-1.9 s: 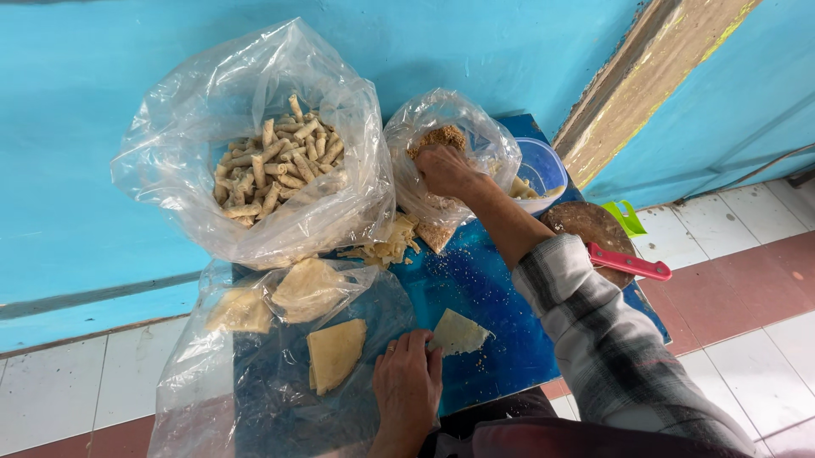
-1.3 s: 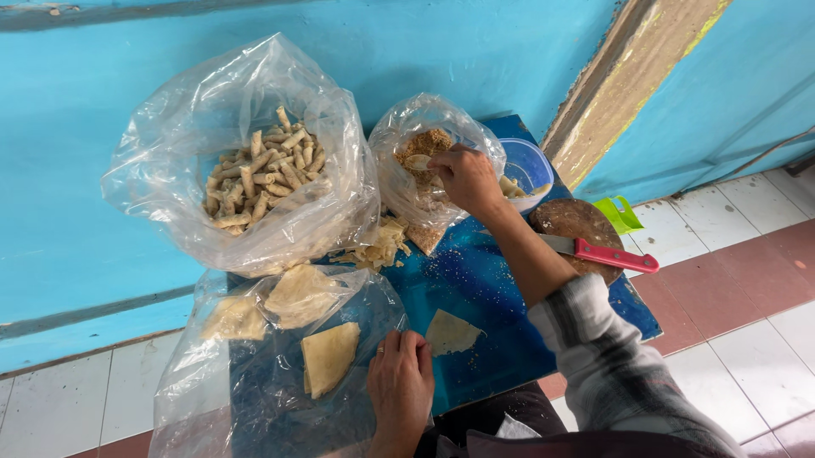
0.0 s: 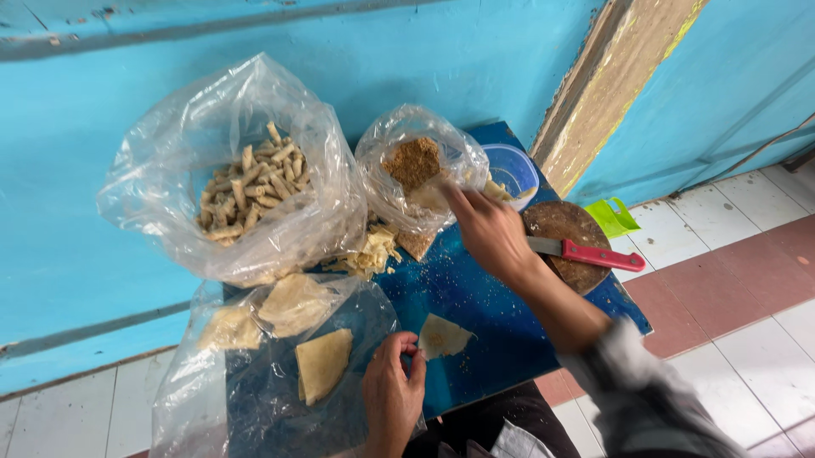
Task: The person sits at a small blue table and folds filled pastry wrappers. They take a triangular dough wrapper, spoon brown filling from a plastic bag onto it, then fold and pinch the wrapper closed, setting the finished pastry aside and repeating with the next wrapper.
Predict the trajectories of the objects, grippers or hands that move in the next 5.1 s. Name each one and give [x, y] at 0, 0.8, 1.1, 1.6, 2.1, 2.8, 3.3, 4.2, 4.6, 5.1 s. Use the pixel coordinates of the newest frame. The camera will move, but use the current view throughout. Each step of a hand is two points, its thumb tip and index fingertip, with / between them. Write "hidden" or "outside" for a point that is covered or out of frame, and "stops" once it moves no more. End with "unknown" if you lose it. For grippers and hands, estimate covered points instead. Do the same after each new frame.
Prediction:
small spoon: [430, 193] [444, 251] [447, 327] [451, 264] [413, 185] stops
right hand: [464, 211]/[448, 194] [465, 257]/[459, 243] [481, 333]/[463, 314] [489, 275]/[474, 254] [526, 170]/[511, 164] [507, 192]/[487, 178] [510, 205]/[501, 188] [486, 284]/[459, 283] [473, 322]/[439, 306] [464, 310]/[454, 297]

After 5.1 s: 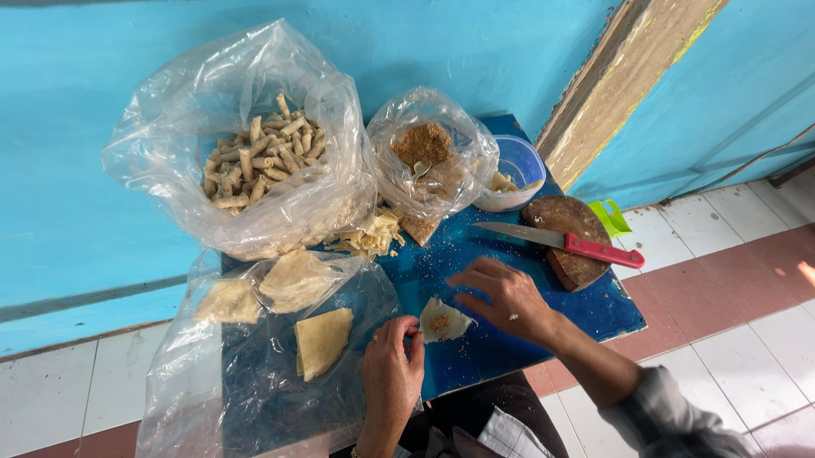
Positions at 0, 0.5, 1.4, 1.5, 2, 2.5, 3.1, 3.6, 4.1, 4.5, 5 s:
triangular dough wrapper: [442, 322] [440, 321] [432, 322] [433, 322] [436, 321] [431, 316] [430, 313] [420, 316] [419, 313] stops
left hand: [419, 338]/[413, 325] [424, 338]/[418, 325] [417, 334]/[412, 322] [418, 333]/[412, 321] [419, 333]/[412, 320] [426, 333]/[423, 319] [426, 339]/[425, 316] [423, 323]/[417, 324] [418, 317]/[414, 317] [420, 316]/[417, 313] [418, 309]/[416, 308]
right hand: [462, 299]/[453, 286] [457, 325]/[463, 305] [446, 329]/[432, 321] [449, 328]/[435, 321] [456, 322]/[463, 316] [444, 332]/[443, 308] [442, 347]/[433, 328] [424, 322]/[433, 311] stops

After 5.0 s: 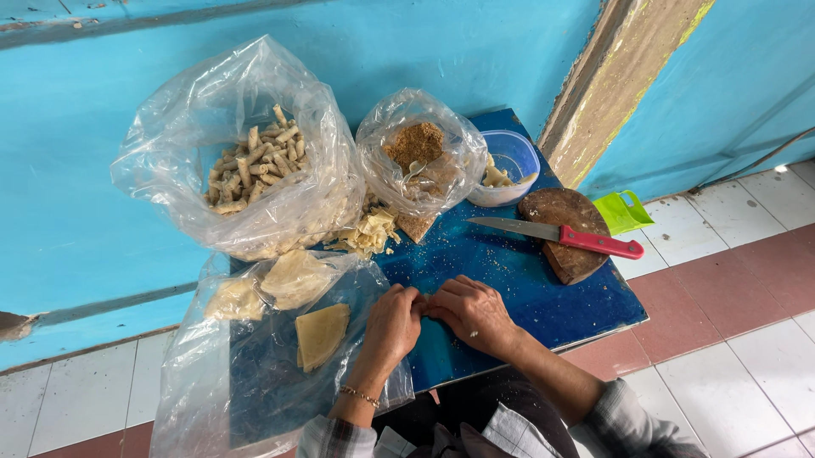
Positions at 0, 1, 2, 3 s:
triangular dough wrapper: [422, 303] [425, 299] [418, 257] hidden
left hand: [421, 304]/[419, 303] [424, 305]/[422, 300] [388, 308]/[390, 310] [355, 359]/[352, 354]
right hand: [431, 314]/[431, 308] [436, 310]/[433, 301] [434, 266]/[423, 252] [433, 319]/[429, 256]

